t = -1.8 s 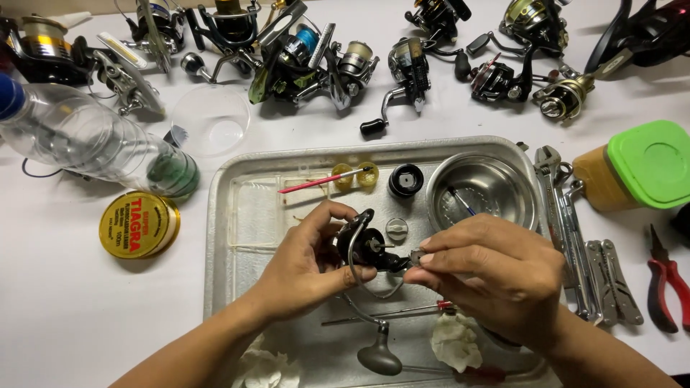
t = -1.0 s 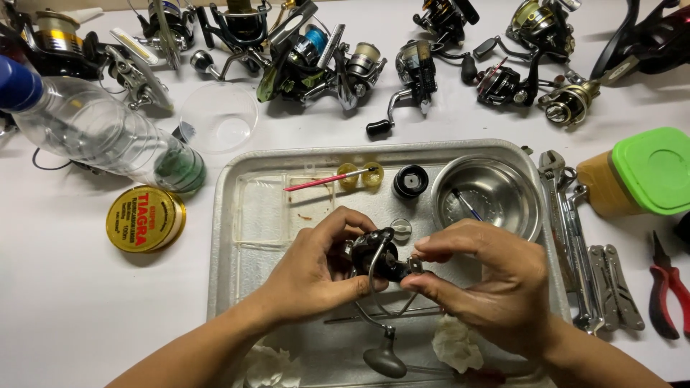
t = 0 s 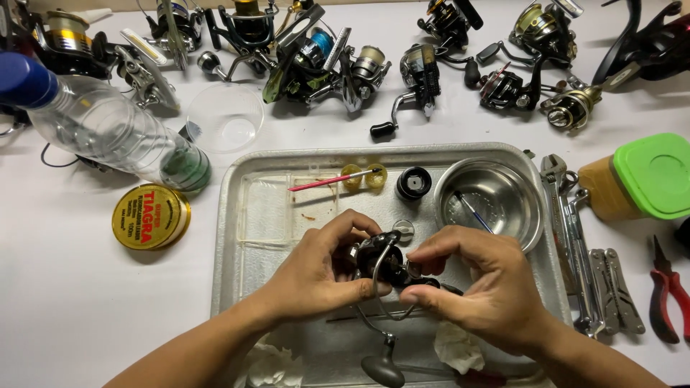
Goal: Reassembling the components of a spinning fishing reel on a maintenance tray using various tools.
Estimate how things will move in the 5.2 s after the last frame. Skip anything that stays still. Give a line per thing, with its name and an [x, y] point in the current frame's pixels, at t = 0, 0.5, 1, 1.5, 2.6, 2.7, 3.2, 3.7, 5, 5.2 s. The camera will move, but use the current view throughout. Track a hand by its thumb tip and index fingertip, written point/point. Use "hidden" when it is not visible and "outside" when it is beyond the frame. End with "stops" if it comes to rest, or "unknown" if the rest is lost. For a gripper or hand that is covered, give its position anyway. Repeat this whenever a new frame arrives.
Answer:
black and silver spinning reel without spool: [376, 259] [382, 265] [383, 264] [384, 261] [380, 263] [380, 263] [378, 259] [317, 205] [322, 209] [323, 210]
small silver click gear: [410, 269] [417, 278] [413, 272] [411, 266] [402, 265] [403, 265] [400, 260] [321, 187] [329, 189] [329, 190]
left hand: [388, 292]/[382, 242] [390, 297]/[386, 247] [388, 294]/[386, 249] [391, 295]/[384, 247] [391, 293]/[380, 255] [391, 293]/[379, 254] [388, 287]/[382, 245] [326, 220]/[319, 180] stops
right hand: [405, 294]/[412, 261] [421, 277]/[417, 266] [415, 276]/[420, 264] [415, 269]/[407, 255] [404, 277]/[402, 256] [404, 276]/[402, 255] [411, 274]/[409, 248] [436, 226]/[422, 221] [394, 240]/[400, 245] [393, 239]/[404, 243]

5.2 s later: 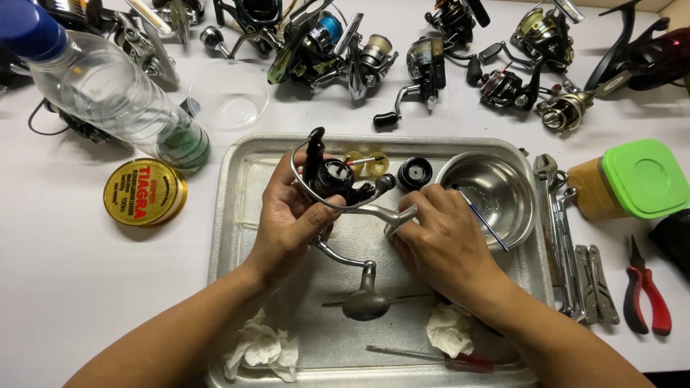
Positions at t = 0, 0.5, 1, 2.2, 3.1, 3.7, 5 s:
black and silver spinning reel without spool: [331, 191] [331, 191] [335, 193] [379, 244] stops
small reddish-brown washer: hidden hidden hidden [439, 245] [425, 255] [425, 257] [424, 251]
left hand: [340, 203]/[327, 162] [340, 204]/[329, 162] [341, 204]/[328, 163] [388, 273]/[386, 222] stops
right hand: [393, 226]/[404, 230] [395, 230]/[406, 235] [391, 236]/[403, 239] [450, 240]/[444, 243] [428, 248]/[421, 250] [426, 252]/[424, 254] [428, 247]/[423, 245]

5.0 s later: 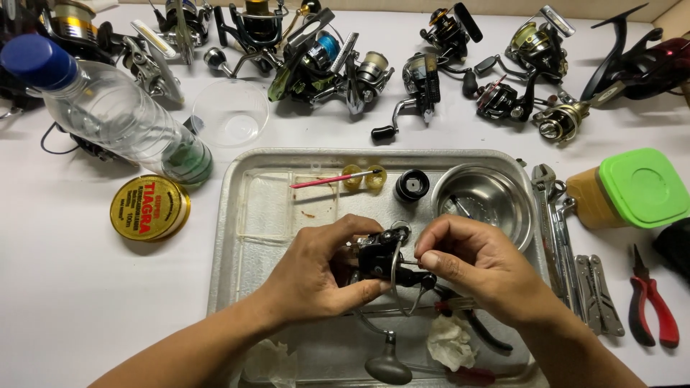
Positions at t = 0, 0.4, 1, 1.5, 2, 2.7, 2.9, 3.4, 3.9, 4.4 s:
black and silver spinning reel without spool: [377, 258] [375, 249] [378, 252] [380, 255] [381, 257] [383, 263] [384, 263] [387, 267] [381, 256] [339, 208]
left hand: [387, 287]/[384, 238] [388, 279]/[379, 232] [389, 283]/[380, 235] [390, 285]/[384, 236] [392, 288]/[384, 240] [393, 292]/[388, 241] [394, 293]/[389, 242] [392, 291]/[392, 243] [391, 286]/[384, 237] [351, 224]/[341, 199]
right hand: [423, 258]/[419, 257] [420, 258]/[418, 249] [411, 265]/[415, 250] [409, 265]/[415, 254] [407, 265]/[411, 255] [422, 266]/[423, 261] [421, 266]/[423, 263] [418, 268]/[421, 265] [417, 267]/[421, 255] [402, 252]/[403, 236]

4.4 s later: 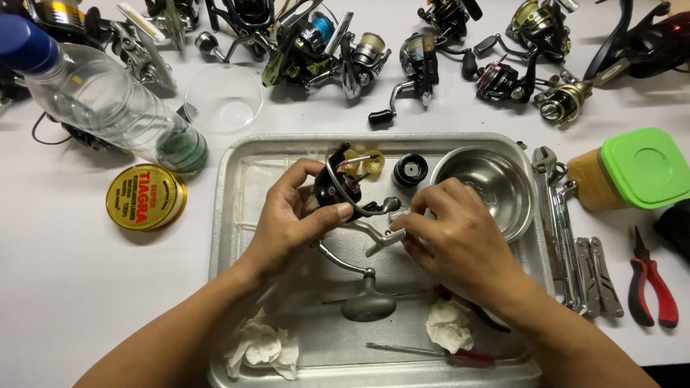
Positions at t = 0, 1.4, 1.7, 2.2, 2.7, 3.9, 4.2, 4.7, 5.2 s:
black and silver spinning reel without spool: [335, 194] [358, 220] [365, 229] [366, 230] [366, 231] [370, 236] [371, 240] stops
small reddish-brown washer: [388, 232] [417, 222] [414, 223] [410, 228] [408, 226] [405, 236] [400, 239] [406, 242] [405, 242]
left hand: [348, 210]/[337, 185] [371, 242]/[361, 206] [379, 255]/[372, 216] [379, 254]/[370, 215] [379, 254]/[371, 216] [383, 261]/[375, 221] [383, 265]/[376, 222] stops
right hand: [401, 238]/[401, 222] [423, 225]/[427, 224] [418, 226]/[421, 224] [414, 228]/[418, 229] [412, 230]/[415, 230] [406, 243]/[408, 232] [400, 247]/[402, 230] [413, 244]/[414, 240] [406, 246]/[411, 237]

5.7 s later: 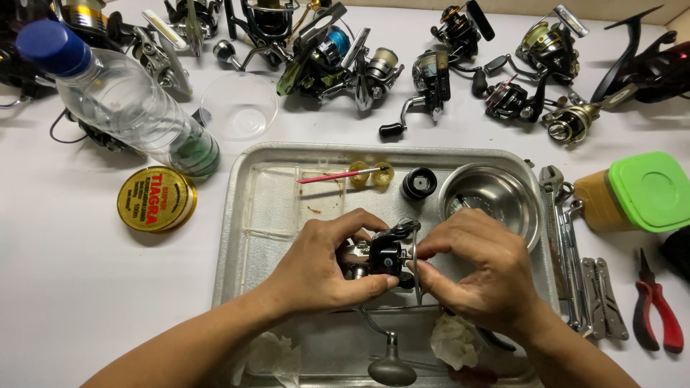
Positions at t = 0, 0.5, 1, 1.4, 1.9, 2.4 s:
black and silver spinning reel without spool: [384, 257] [385, 257] [386, 260] [389, 264] [391, 267] [371, 239]
left hand: [395, 283]/[390, 241] [396, 283]/[390, 240] [397, 286]/[390, 242] [397, 292]/[395, 244] [403, 295]/[397, 248] [386, 262]/[373, 225]
right hand: [411, 261]/[418, 256] [413, 263]/[421, 255] [414, 264]/[420, 256] [420, 267]/[426, 261] [414, 270]/[420, 266] [446, 228]/[443, 218]

